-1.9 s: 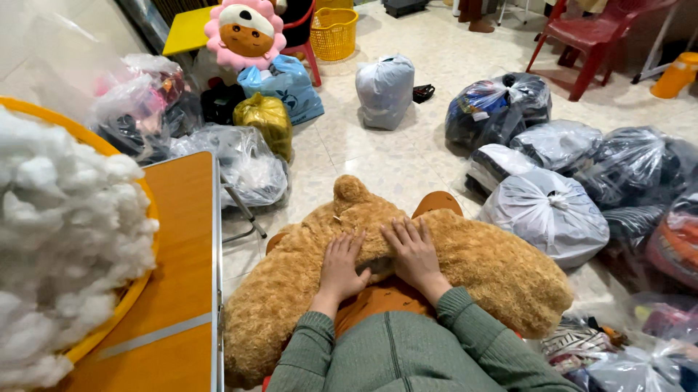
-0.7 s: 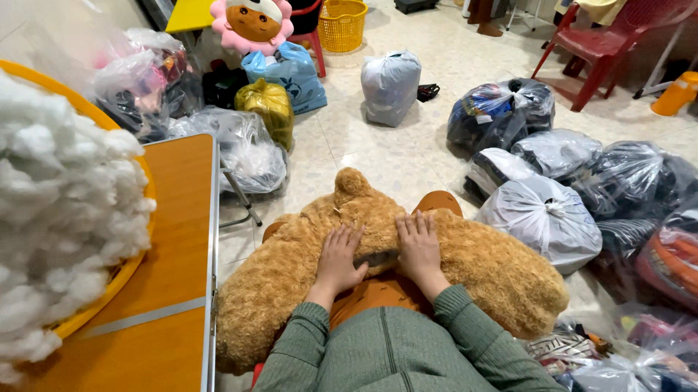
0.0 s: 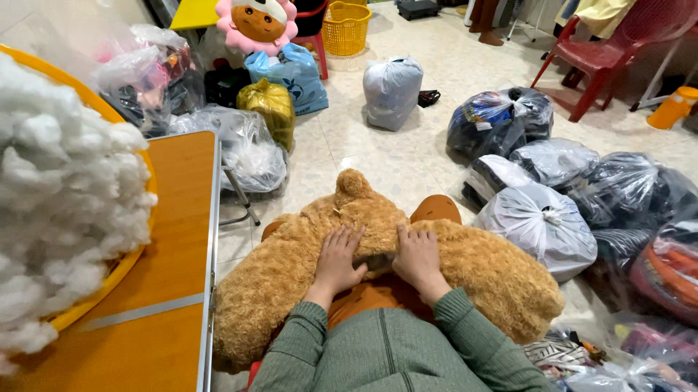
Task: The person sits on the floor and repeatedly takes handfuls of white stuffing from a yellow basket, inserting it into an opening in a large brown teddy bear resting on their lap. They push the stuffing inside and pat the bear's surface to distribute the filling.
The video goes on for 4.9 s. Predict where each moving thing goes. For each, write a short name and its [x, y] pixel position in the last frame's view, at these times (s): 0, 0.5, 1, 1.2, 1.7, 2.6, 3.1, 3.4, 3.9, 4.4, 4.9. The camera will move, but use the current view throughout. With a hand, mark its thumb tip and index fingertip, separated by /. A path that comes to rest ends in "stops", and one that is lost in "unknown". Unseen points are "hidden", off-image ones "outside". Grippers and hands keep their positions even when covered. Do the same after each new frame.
large brown teddy bear: [380, 234] [378, 231] [383, 237] [383, 235] [381, 235] [378, 237] [372, 237] [366, 233] [357, 227] stops
small handful of white stuffing: hidden hidden hidden hidden hidden hidden hidden hidden hidden [2, 324] [80, 319]
left hand: [365, 266]/[362, 226] [377, 262]/[365, 221] [389, 227]/[388, 232] [385, 233]/[388, 229] [373, 262]/[362, 228] [369, 263]/[364, 233] [365, 262]/[360, 234] [362, 258]/[355, 234] [283, 249]/[283, 242] [55, 271]/outside [109, 304]/[83, 307]

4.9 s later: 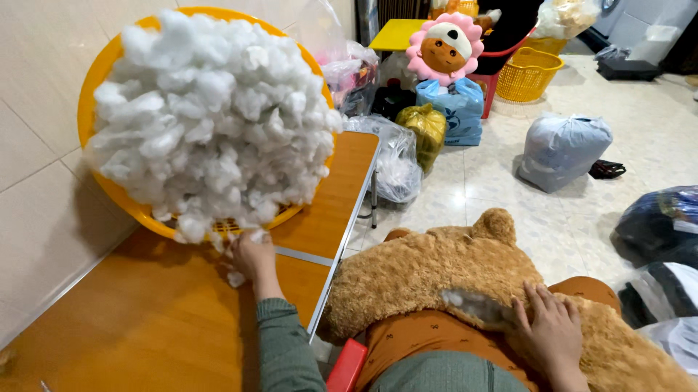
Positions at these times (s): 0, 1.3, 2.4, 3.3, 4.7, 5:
large brown teddy bear: [486, 270] [486, 270] [520, 291] [513, 288] stops
small handful of white stuffing: [249, 238] [302, 248] [525, 322] [510, 319] [497, 315] [502, 315]
left hand: [268, 237]/[253, 230] [317, 249]/[281, 241] [510, 308]/[531, 304] [487, 315]/[490, 311] [482, 314]/[505, 269] [487, 293]/[503, 252]
right hand: [518, 305]/[530, 283] [516, 305]/[530, 284] [517, 338]/[547, 295] [511, 322]/[532, 288] [519, 323]/[542, 288] [518, 323]/[543, 289]

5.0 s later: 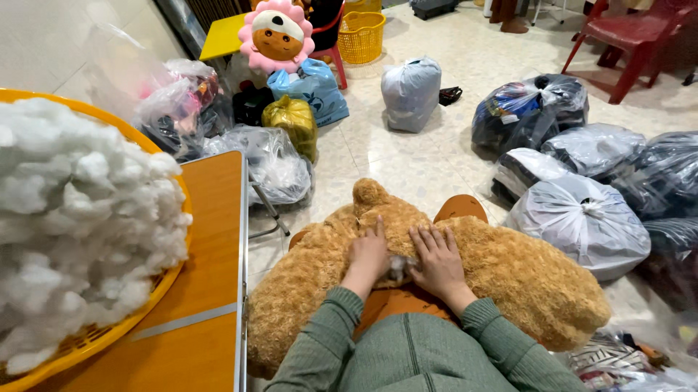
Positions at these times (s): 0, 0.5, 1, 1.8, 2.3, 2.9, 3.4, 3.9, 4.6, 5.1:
left hand: [381, 251]/[376, 212] [380, 268]/[373, 231] [384, 267]/[384, 261] [374, 257]/[379, 215] [378, 239]/[381, 229] [402, 271]/[388, 221] [373, 242]/[380, 224] [370, 255]/[378, 219] [384, 271]/[379, 233] [382, 273]/[384, 238]
right hand: [410, 264]/[413, 228] [408, 264]/[411, 228] [410, 265]/[414, 227] [411, 263]/[412, 229] [411, 261]/[412, 229] [410, 264]/[412, 230] [412, 262]/[411, 230] [409, 260]/[409, 231] [406, 268]/[398, 218] [413, 245]/[401, 215]

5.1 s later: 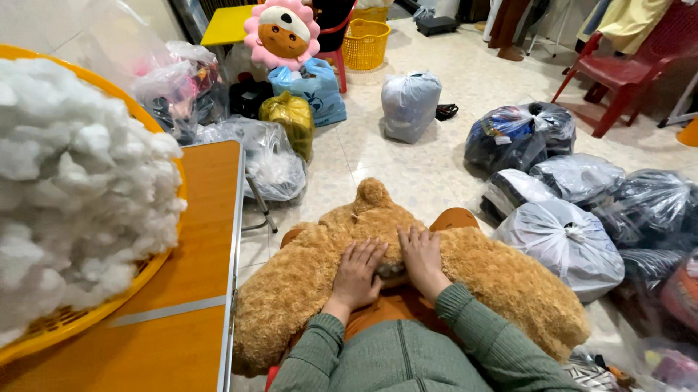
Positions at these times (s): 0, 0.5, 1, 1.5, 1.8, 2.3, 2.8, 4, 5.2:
left hand: [378, 277]/[385, 243] [377, 276]/[385, 244] [376, 277]/[382, 243] [374, 273]/[380, 241] [376, 274]/[383, 242] [376, 275]/[381, 243] [392, 274]/[382, 238] [356, 256]/[366, 231] [367, 264]/[367, 230]
right hand: [410, 253]/[401, 222] [419, 249]/[420, 247] [407, 274]/[422, 221] [398, 253]/[430, 262] [421, 238]/[431, 222] [396, 267]/[393, 218] [402, 267]/[402, 224] [399, 271]/[396, 229] [400, 271]/[397, 231]

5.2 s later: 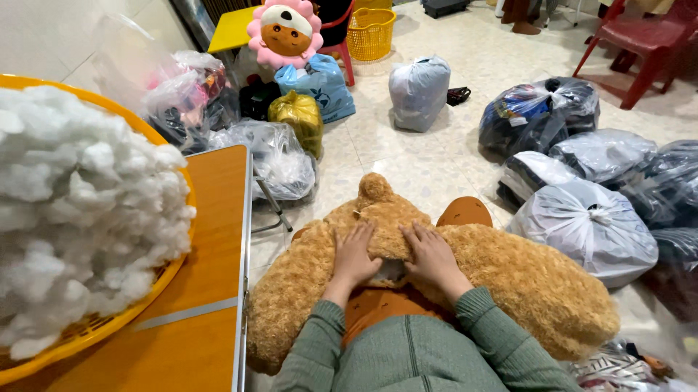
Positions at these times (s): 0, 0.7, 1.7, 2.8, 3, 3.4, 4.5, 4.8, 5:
large brown teddy bear: [390, 238] [381, 236] [386, 234] [389, 234] [389, 237] [386, 235] [375, 239] stops
left hand: [373, 258]/[372, 224] [350, 264]/[350, 227] [358, 236]/[366, 221] [357, 245]/[376, 214] [373, 259]/[370, 221] [355, 248]/[371, 220] [346, 241]/[330, 226] [351, 247]/[333, 233] [349, 246]/[333, 240]

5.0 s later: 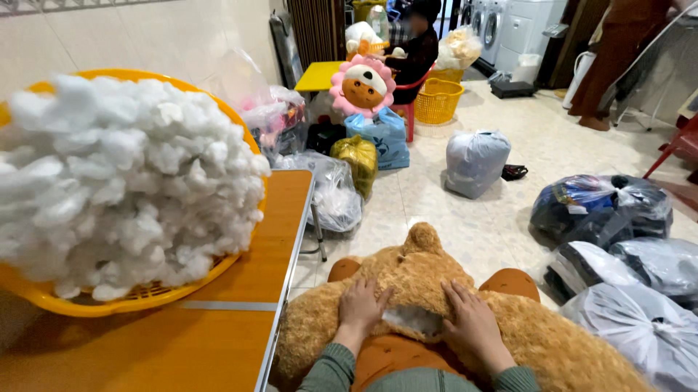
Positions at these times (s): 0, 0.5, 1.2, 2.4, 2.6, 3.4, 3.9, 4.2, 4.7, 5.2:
large handful of white stuffing: hidden hidden hidden [191, 298] [197, 305] [217, 306] [283, 277] [417, 305] [407, 321] [406, 321]
small clump of white stuffing: hidden hidden hidden hidden hidden hidden hidden [254, 329] [254, 329] [290, 294]
left hand: [391, 288]/[374, 278] [383, 292]/[373, 276] [289, 247]/[259, 232] [214, 300]/[205, 286] [259, 318]/[213, 280] [217, 312]/[200, 303] [292, 289]/[269, 271] [421, 327]/[414, 301] [353, 310]/[349, 291] [288, 308]/[278, 292]
right hand: [446, 322]/[445, 279] [446, 318]/[446, 282] [446, 314]/[445, 274] [449, 315]/[448, 274] [450, 314]/[447, 274] [445, 313]/[445, 275] [444, 316]/[447, 278] [447, 312]/[452, 274] [433, 329]/[425, 300] [433, 326]/[425, 299]

